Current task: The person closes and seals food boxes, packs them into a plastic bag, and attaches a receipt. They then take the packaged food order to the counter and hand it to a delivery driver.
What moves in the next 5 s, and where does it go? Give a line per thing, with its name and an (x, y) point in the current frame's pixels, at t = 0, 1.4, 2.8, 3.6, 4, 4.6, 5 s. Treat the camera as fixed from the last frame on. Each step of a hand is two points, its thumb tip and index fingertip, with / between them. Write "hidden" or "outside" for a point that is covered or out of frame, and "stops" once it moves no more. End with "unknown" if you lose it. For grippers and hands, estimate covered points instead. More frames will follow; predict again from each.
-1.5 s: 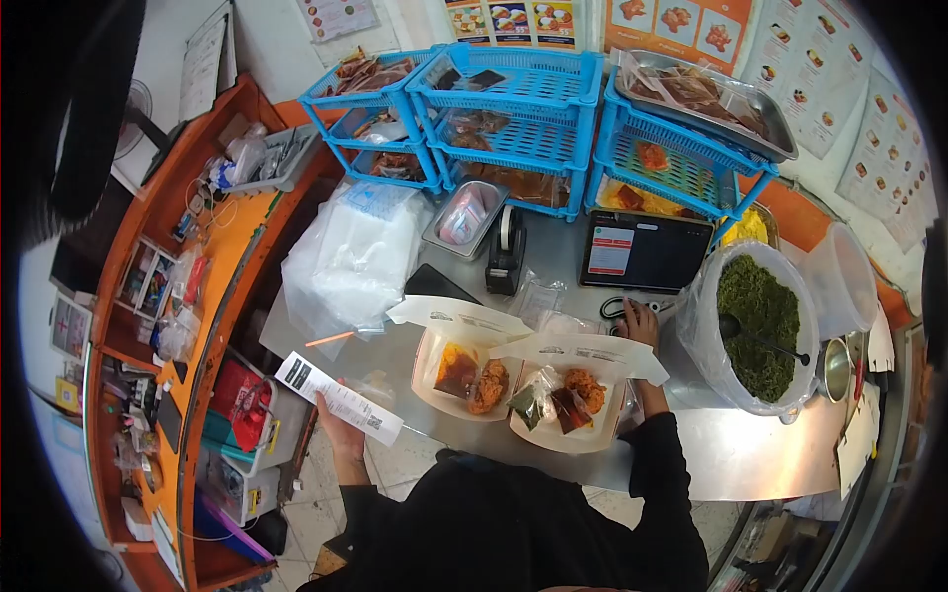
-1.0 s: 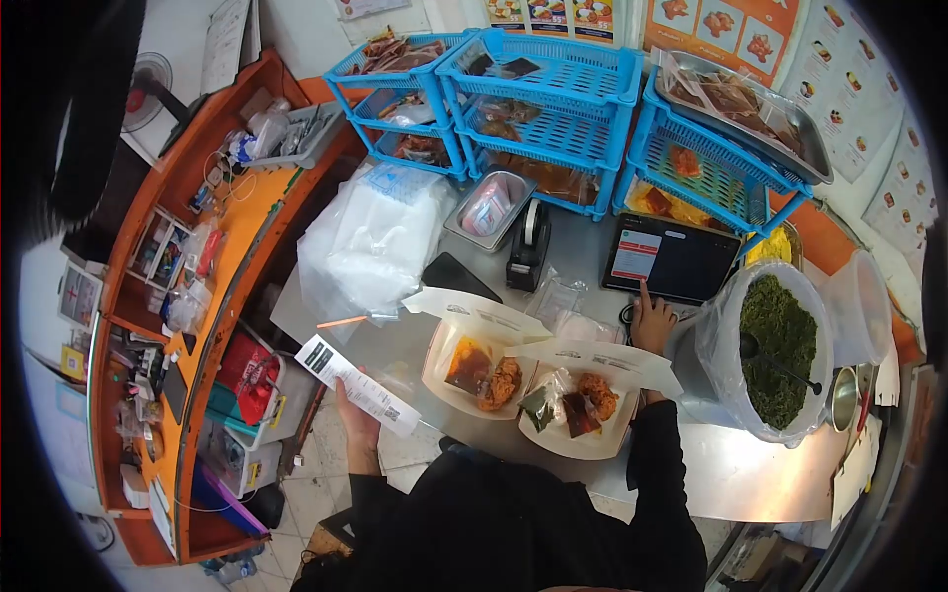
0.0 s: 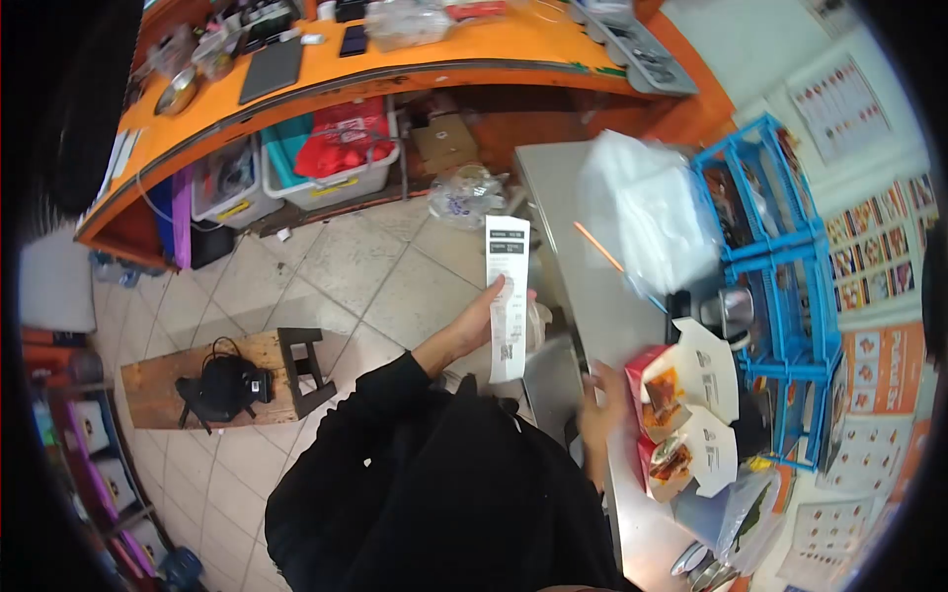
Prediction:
white printed receipt: (507, 297) (414, 86) (622, 299) (621, 297) (623, 307) (639, 283) (639, 283)
larger red and cream food box: (662, 391) (662, 391) (662, 391) (662, 391) (660, 396) (657, 378) (638, 351)
orange pen: (598, 247) (598, 247) (614, 344) (610, 345) (632, 318) stops
left hand: (500, 273)/(532, 291) (419, 86)/(414, 71) (618, 295)/(643, 276) (621, 290)/(643, 275) (614, 305)/(641, 277) (622, 298)/(644, 277) (669, 277)/(680, 272)
right hand: (588, 381)/(596, 364) (473, 211)/(473, 214) (635, 309)/(632, 314) (632, 311)/(632, 313) (649, 350)/(665, 357) (647, 346)/(650, 349) (714, 364)/(723, 374)

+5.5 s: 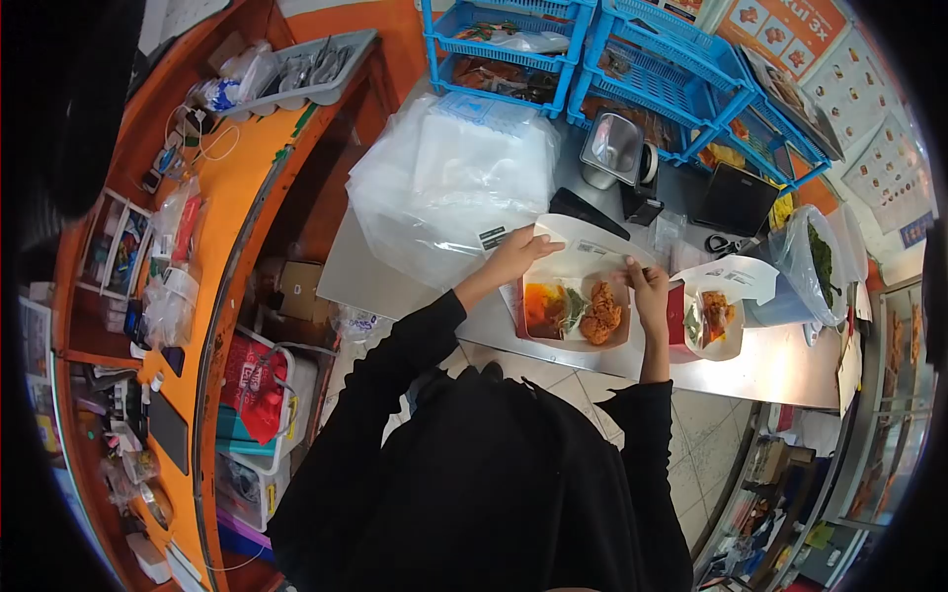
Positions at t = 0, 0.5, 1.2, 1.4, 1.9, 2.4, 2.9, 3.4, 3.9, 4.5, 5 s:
left hand: (555, 239)/(562, 230) (565, 233)/(573, 226) (526, 277)/(554, 261) (519, 314)/(545, 287) (517, 337)/(537, 300) (532, 354)/(551, 331) (532, 340)/(544, 334) (536, 337)/(548, 330) (533, 335)/(550, 327) (546, 331)/(554, 322) (547, 335)/(555, 323)
right hand: (627, 257)/(617, 262) (644, 260)/(644, 253) (637, 312)/(632, 286) (619, 331)/(620, 303) (601, 363)/(615, 333) (583, 372)/(593, 345) (617, 327)/(613, 322) (665, 214)/(675, 210) (670, 208)/(660, 223) (654, 227)/(645, 242) (571, 332)/(567, 350)

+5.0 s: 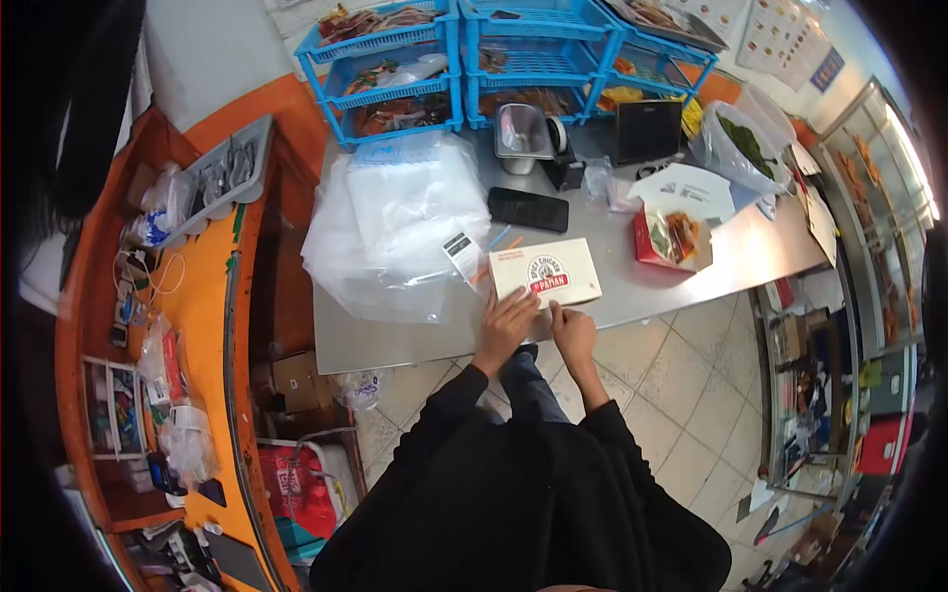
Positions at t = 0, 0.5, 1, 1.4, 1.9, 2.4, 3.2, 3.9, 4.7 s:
left hand: (535, 316)/(537, 303) (535, 311)/(537, 298) (601, 273)/(602, 258) (669, 183)/(661, 170) (676, 185)/(672, 184) (669, 193)/(650, 204) (678, 179)/(677, 172) (666, 215)/(665, 189) (685, 252)/(675, 224)
right hand: (554, 305)/(558, 323) (560, 309)/(571, 323) (647, 253)/(660, 239) (702, 223)/(709, 212) (718, 197)/(712, 188) (709, 194)/(702, 184) (703, 176)/(700, 173) (711, 212)/(701, 200) (716, 248)/(713, 226)

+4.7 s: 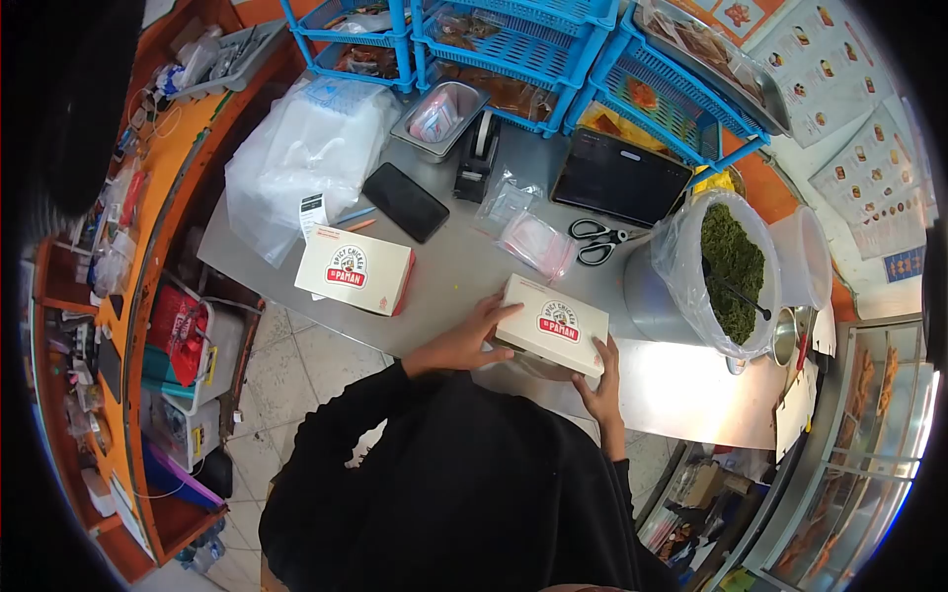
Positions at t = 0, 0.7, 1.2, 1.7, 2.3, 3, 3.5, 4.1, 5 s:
smaller red and cream food box: (552, 327) (551, 328) (554, 323) (530, 316) (509, 303) (548, 323) stops
left hand: (508, 346)/(521, 305) (497, 353)/(526, 336) (505, 349)/(524, 333) (503, 351)/(515, 344) (496, 348)/(507, 342) (502, 351)/(511, 345) (508, 354)/(515, 349) (508, 357)/(516, 348) (295, 164)/(299, 163)
right hand: (579, 367)/(598, 339) (559, 384)/(559, 355) (562, 374)/(556, 354) (505, 221)/(509, 219) (474, 189)/(473, 209) (549, 346)/(548, 369) (541, 362)/(532, 371) (531, 371)/(549, 361) (522, 353)/(549, 351)

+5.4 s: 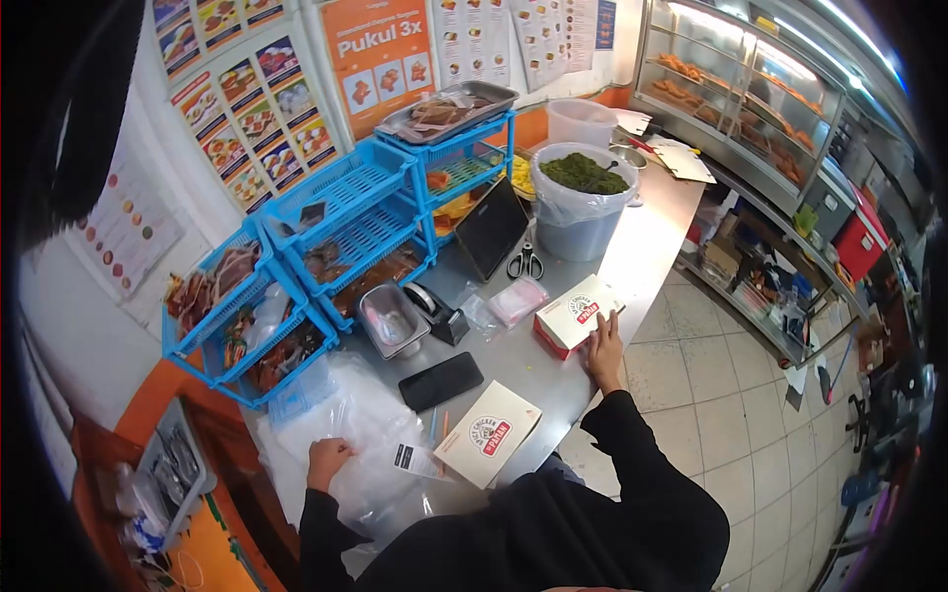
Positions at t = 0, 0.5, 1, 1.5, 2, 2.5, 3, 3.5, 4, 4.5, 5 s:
clear plastic carrier bag: (363, 466) (349, 462) (536, 400) (617, 378) (617, 412) (700, 492) (653, 477) (568, 459) (526, 447) (373, 571) (372, 549)
left hand: (353, 452)/(347, 451) (279, 421)/(286, 428) (569, 396)/(555, 400) (598, 396)/(594, 386) (615, 463)/(601, 454) (700, 488)/(687, 490) (671, 532)/(662, 550) (604, 515)/(599, 513) (529, 530)/(510, 528) outside (388, 574)/(383, 571)
right hand: (594, 334)/(601, 316) (595, 332)/(603, 315) (576, 395)/(566, 339) (639, 313)/(632, 324) (615, 340)/(609, 352) (712, 482)/(700, 470) (646, 399)/(647, 394) (572, 382)/(579, 385) (519, 408)/(502, 382) (398, 527)/(367, 484) (515, 468)/(451, 452)

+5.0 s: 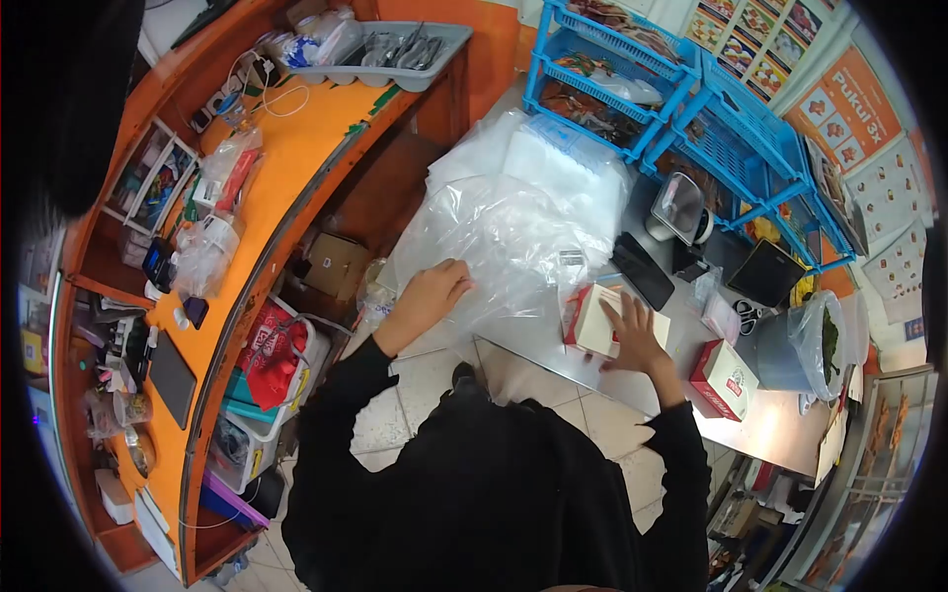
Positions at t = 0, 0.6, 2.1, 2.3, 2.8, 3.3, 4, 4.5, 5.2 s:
larger red and cream food box: (615, 324) (714, 304) (595, 344) (595, 344) hidden hidden hidden hidden hidden
smaller red and cream food box: (723, 379) (723, 379) (712, 369) (709, 367) (607, 231) (533, 323) (528, 302) stops
clear plastic carrier bag: (496, 255) (546, 331) (605, 324) (606, 330) (573, 395) (612, 355) (455, 195) (446, 115) (434, 127)
small whitish plastic packet: (631, 89) (631, 89) (631, 89) (631, 89) (631, 89) (631, 89) (631, 89) (611, 78) (614, 98)
left hand: (470, 280)/(468, 273) (481, 272)/(499, 286) (516, 283)/(526, 271) (521, 295)/(537, 275) (523, 296)/(531, 310) (564, 309)/(575, 291) (366, 220)/(370, 217) (369, 137)/(373, 151) (389, 135)/(393, 158)
right hand: (606, 371)/(608, 303) (699, 340)/(757, 266) (713, 400)/(738, 348) (711, 381)/(739, 336) (641, 398)/(682, 283) (561, 376)/(558, 314) (573, 230)/(537, 208) (619, 92)/(627, 94) (634, 94)/(635, 91)

